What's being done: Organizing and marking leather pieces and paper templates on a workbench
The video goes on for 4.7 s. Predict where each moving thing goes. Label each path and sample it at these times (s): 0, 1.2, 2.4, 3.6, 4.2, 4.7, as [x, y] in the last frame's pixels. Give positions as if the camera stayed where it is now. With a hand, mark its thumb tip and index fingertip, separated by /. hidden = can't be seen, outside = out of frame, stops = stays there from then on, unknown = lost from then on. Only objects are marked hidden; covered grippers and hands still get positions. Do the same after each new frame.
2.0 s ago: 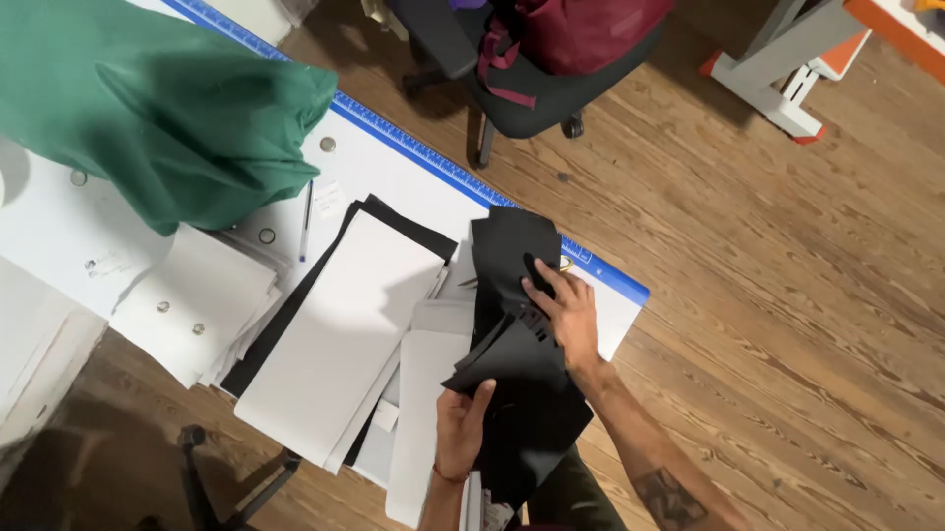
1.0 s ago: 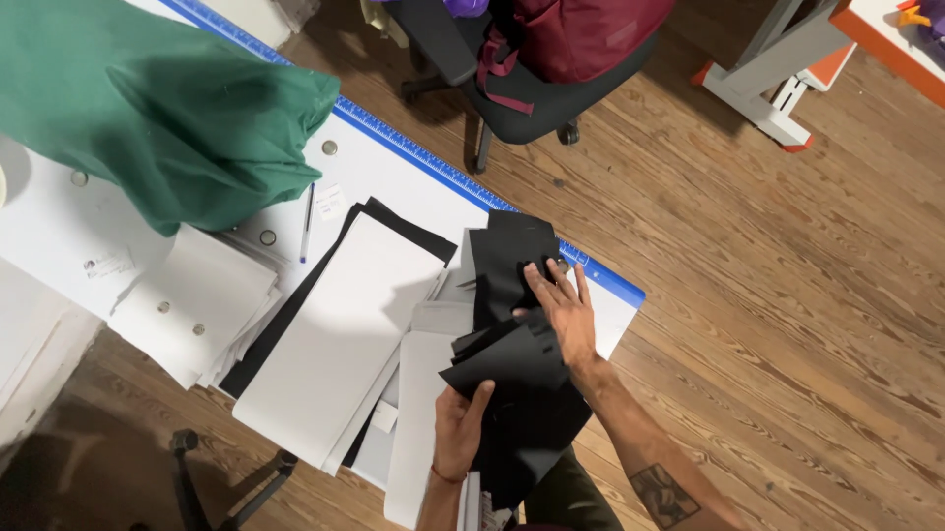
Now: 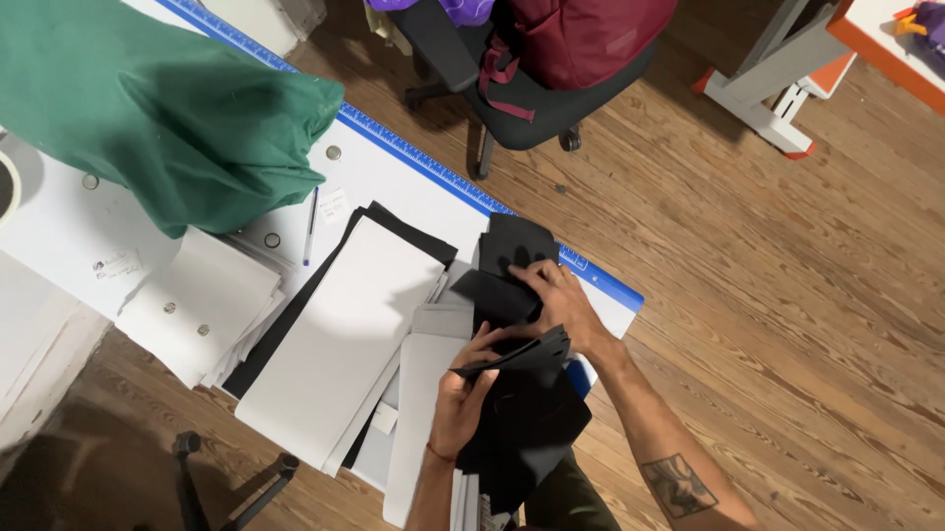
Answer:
left hand: [493, 369]/[504, 357] [491, 381]/[482, 347] [478, 381]/[479, 361] [488, 386]/[495, 374] [487, 381]/[499, 374] [487, 387]/[489, 369]
right hand: [501, 333]/[508, 266] [530, 308]/[530, 287] [525, 320]/[521, 287] [515, 317]/[514, 285] [551, 353]/[557, 277] [519, 310]/[544, 256]

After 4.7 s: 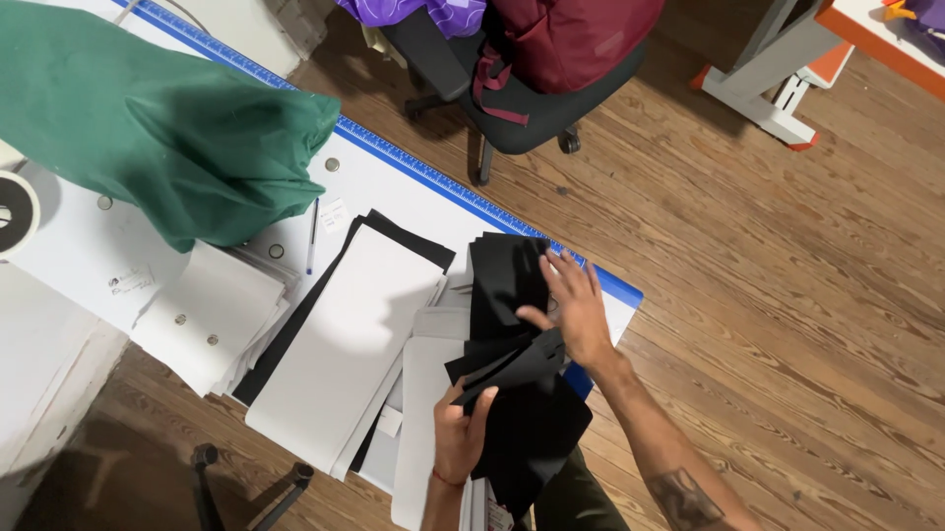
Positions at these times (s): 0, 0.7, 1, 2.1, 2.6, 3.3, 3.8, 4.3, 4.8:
left hand: [489, 389]/[491, 371] [477, 383]/[484, 371] [480, 380]/[473, 353] [483, 380]/[485, 366] [476, 371]/[477, 341] [481, 317]/[484, 306] [489, 348]/[491, 336] [499, 382]/[501, 368] [501, 382]/[509, 374]
right hand: [519, 312]/[541, 257] [536, 338]/[550, 277] [567, 314]/[516, 299] [525, 317]/[533, 273] [519, 342]/[516, 311] [530, 297]/[536, 268] [539, 335]/[530, 306] [529, 274]/[544, 249] [575, 335]/[545, 356]

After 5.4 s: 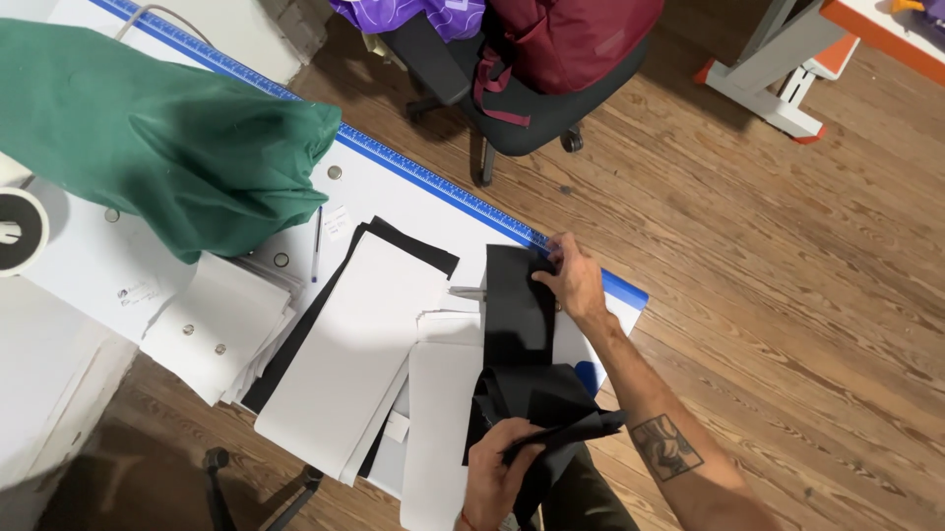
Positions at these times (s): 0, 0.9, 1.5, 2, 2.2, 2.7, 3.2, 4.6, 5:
stack of black leather pieces: [532, 401] [547, 452] [661, 471] [648, 493] [626, 490] [551, 370] [553, 372] [536, 376] [536, 376]
left hand: [539, 443]/[540, 432] [552, 497]/[568, 476] outside/[550, 437] outside/[588, 463] outside/[575, 494] [531, 416]/[502, 370] [544, 411]/[505, 366] [401, 454]/[333, 438] [479, 469]/[457, 420]
right hand: [534, 279]/[552, 247] [642, 449]/[592, 440] [627, 501]/[653, 432] [642, 490]/[667, 437] [645, 465]/[661, 419] [562, 338]/[587, 299] [571, 392]/[587, 364] [509, 525]/[471, 500] [530, 508]/[505, 452]

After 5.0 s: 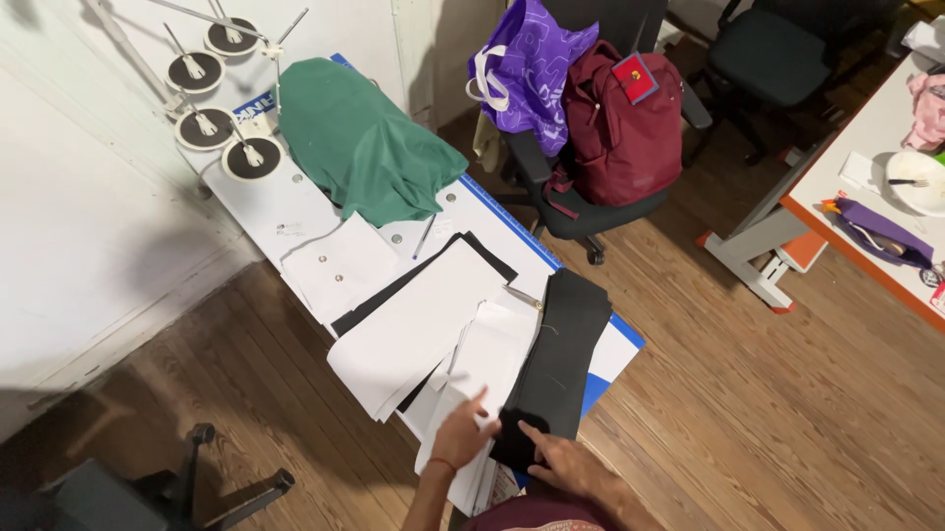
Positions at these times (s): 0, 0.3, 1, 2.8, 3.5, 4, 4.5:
left hand: [501, 422]/[489, 386] [498, 450]/[491, 418] [625, 500]/[620, 457] [636, 497]/[634, 459] [633, 497]/[632, 461] [630, 505]/[601, 498] [615, 513]/[620, 490]
right hand: [529, 471]/[520, 421] [533, 470]/[535, 434] [635, 491]/[632, 484] unknown

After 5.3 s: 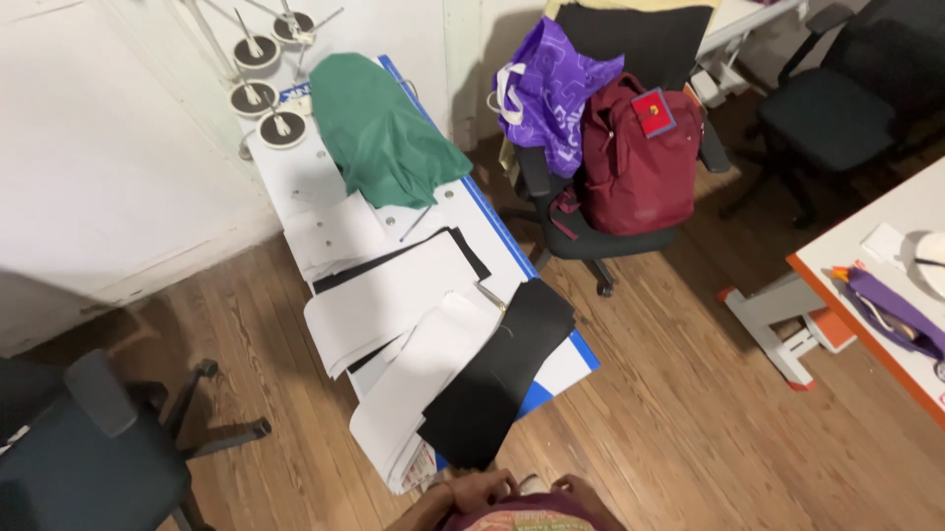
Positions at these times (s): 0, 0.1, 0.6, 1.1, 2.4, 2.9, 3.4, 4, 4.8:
left hand: [503, 521]/[523, 500] [505, 521]/[521, 499] [510, 519]/[514, 498] [517, 518]/[511, 499] [511, 513]/[516, 489] [501, 513]/[526, 499] [514, 517]/[521, 494] [515, 506]/[537, 505] [512, 365]/[509, 353]
right hand: [549, 493]/[552, 491] [550, 492]/[551, 490] [555, 493]/[553, 493] [553, 491]/[553, 494] [551, 493]/[551, 492] [551, 494]/[551, 493] [554, 495]/[554, 493] [667, 387]/[733, 365] [584, 390]/[579, 384]

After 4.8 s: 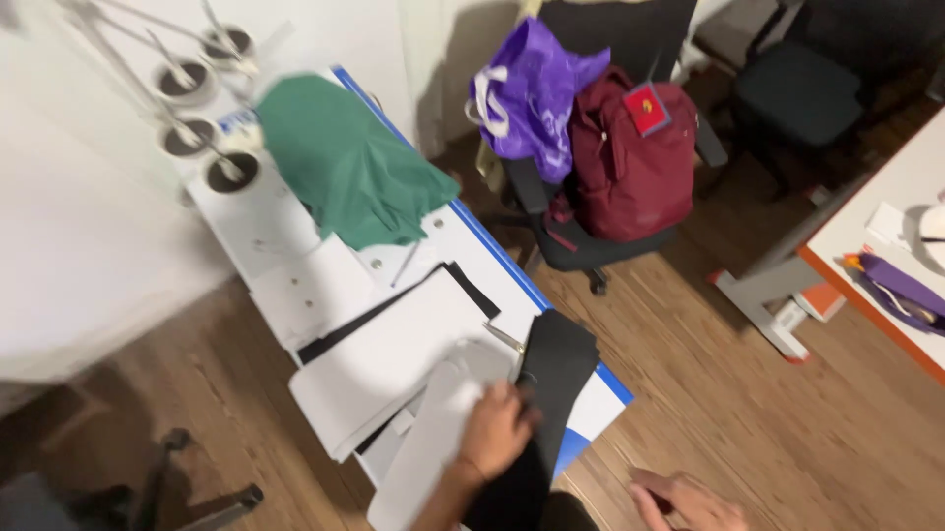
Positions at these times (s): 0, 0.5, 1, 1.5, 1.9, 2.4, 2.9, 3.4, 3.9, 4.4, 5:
blue ballpoint pen: [405, 264] [405, 264] [477, 203] [492, 230] stops
left hand: [532, 413]/[527, 396] [484, 266]/[468, 243] [459, 264]/[448, 246] [453, 225]/[456, 230] stops
right hand: [635, 480]/[628, 471] [469, 239]/[462, 240] [464, 216]/[469, 213] [469, 241]/[472, 234] stops

